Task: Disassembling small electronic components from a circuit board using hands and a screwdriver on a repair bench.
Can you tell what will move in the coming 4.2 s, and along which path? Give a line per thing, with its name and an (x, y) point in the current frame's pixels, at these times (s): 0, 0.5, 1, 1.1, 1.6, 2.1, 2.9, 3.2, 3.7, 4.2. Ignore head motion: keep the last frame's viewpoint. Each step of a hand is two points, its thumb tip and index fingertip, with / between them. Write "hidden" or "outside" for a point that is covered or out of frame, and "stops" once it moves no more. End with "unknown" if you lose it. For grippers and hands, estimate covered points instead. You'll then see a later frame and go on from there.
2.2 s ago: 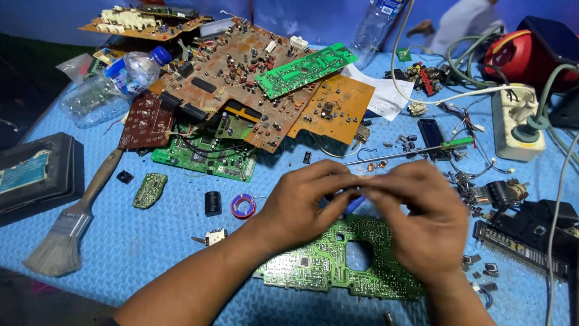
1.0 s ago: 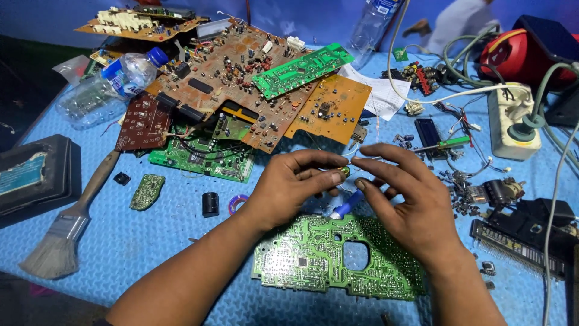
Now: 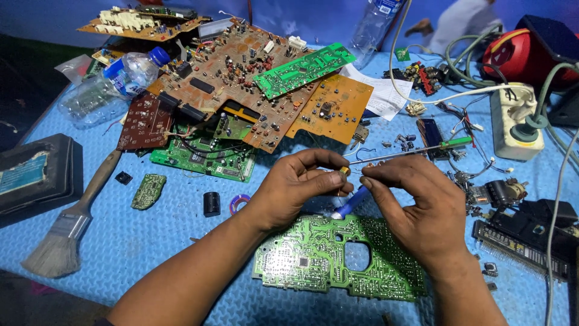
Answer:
left hand: (340, 180)/(344, 166) (342, 186)/(355, 166) (342, 179)/(355, 167) (344, 179)/(356, 165) (342, 185)/(347, 165) (345, 191)/(346, 169) (349, 190)/(351, 167) stops

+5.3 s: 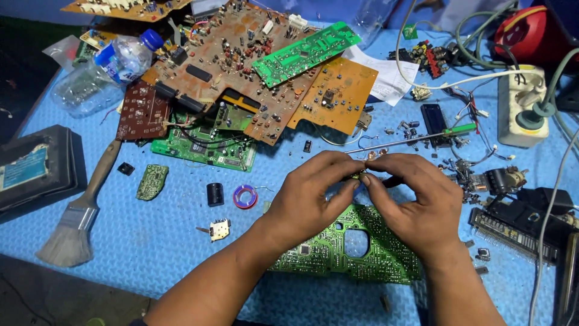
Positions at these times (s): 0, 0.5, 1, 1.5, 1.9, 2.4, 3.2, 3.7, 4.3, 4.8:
small green toroidal coil with copper wire: (356, 176) (360, 180) (342, 160) (343, 173) (353, 180) (348, 178) (348, 179) (342, 177) (339, 166) (340, 172)
left hand: (355, 184)/(362, 164) (360, 185)/(369, 171) (342, 166)/(345, 147) (342, 181)/(353, 157) (349, 182)/(362, 167) (346, 176)/(358, 164) (348, 182)/(356, 168) (344, 181)/(353, 165) (342, 175)/(346, 158) (339, 180)/(345, 159)
right hand: (368, 174)/(372, 164) (377, 172)/(376, 174) (396, 162)/(386, 169) (352, 178)/(352, 172) (366, 183)/(365, 182) (354, 183)/(357, 177) (365, 184)/(363, 181) (372, 194)/(373, 184) (421, 186)/(403, 181) (351, 207)/(350, 188)

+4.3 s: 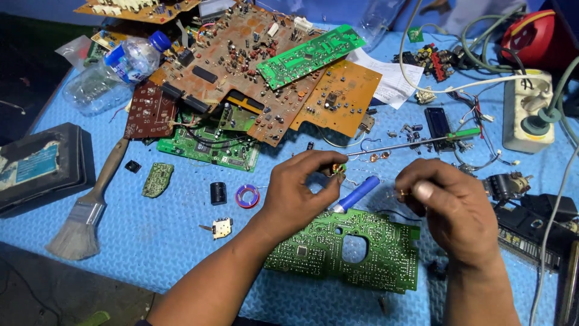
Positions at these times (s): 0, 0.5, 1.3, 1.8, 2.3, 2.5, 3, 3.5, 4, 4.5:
small green toroidal coil with copper wire: (339, 168) (340, 174) (342, 165) (337, 156) (350, 174) (351, 175) (353, 183) (358, 181) (352, 179) (355, 188)
left hand: (341, 177)/(346, 160) (339, 182)/(345, 162) (340, 175)/(346, 156) (329, 166)/(338, 144) (340, 177)/(355, 163) (340, 180)/(358, 164) (349, 199)/(355, 174) (344, 201)/(360, 174) (343, 187)/(355, 173) (348, 194)/(362, 179)
right hand: (419, 190)/(402, 184) (349, 209)/(349, 190) (503, 145)/(528, 128) (518, 145)/(530, 118) (367, 182)/(366, 170) (369, 185)/(367, 171) (371, 182)/(369, 177) (380, 179)/(376, 173) (374, 181)/(375, 177) (377, 180)/(375, 178)

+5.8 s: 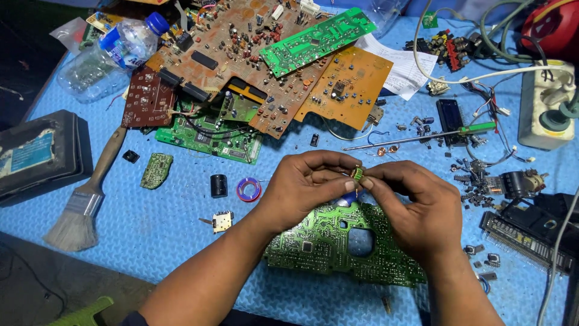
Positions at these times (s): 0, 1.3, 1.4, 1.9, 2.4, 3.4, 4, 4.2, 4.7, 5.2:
small green toroidal coil with copper wire: (357, 174) (357, 177) (360, 176) (360, 177) (356, 166) (361, 168) (361, 167) (360, 169) (357, 164) (354, 162)
left hand: (352, 187)/(356, 166) (354, 192)/(357, 168) (358, 191)/(360, 168) (357, 194)/(351, 172) (350, 182)/(351, 158) (351, 180)/(357, 160) (352, 179)/(358, 158) (353, 184)/(359, 161) (349, 176)/(357, 152) (346, 172)/(355, 152)
right hand: (367, 180)/(368, 177) (381, 179)/(388, 179) (388, 179)/(397, 183) (375, 177)/(382, 175) (380, 182)/(373, 165) (368, 182)/(372, 175) (371, 181)/(381, 158) (377, 177)/(381, 170) (381, 175)/(388, 173) (381, 180)/(382, 173)

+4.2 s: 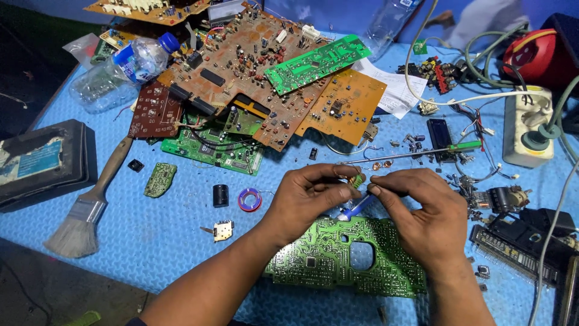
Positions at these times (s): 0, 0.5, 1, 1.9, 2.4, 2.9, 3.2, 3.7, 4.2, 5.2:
small green toroidal coil with copper wire: (356, 181) (354, 176) (351, 175) (350, 175) (349, 176) (361, 191) (344, 171) (346, 171) (361, 190) hidden
left hand: (350, 195)/(355, 173) (346, 187)/(353, 165) (343, 183)/(352, 165) (341, 181)/(350, 168) (341, 181)/(349, 167) (352, 196)/(360, 180) (337, 176)/(345, 163) (342, 180)/(347, 165) (353, 194)/(362, 179) (348, 196)/(358, 192)
right hand: (372, 189)/(375, 182) (376, 187)/(382, 185) (376, 191)/(377, 185) (377, 185)/(374, 181) (368, 196)/(366, 187) (366, 201)/(365, 194) (375, 193)/(371, 185) (367, 197)/(363, 189) (362, 199)/(362, 194) (543, 150)/(545, 140)

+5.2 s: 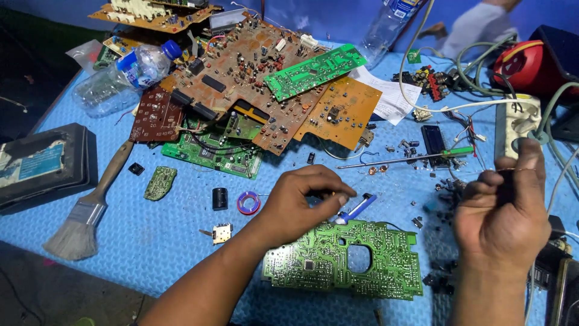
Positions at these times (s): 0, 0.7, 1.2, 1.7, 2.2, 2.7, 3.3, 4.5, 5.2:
small green toroidal coil with copper wire: hidden (351, 204) (345, 183) (346, 197) (346, 192) (352, 196) (350, 193) stops
left hand: (344, 198)/(354, 194) (343, 200)/(353, 195) (337, 180)/(333, 184) (341, 208)/(352, 186) (342, 200)/(348, 185) (351, 210)/(354, 190) (352, 208)/(349, 186) stops
right hand: (530, 154)/(531, 145) (362, 204)/(355, 178) (361, 205)/(359, 195) (365, 204)/(368, 196) (365, 202)/(365, 192) (370, 199)/(369, 197) (366, 197)/(367, 196) (358, 199)/(357, 195) (360, 200)/(358, 194)

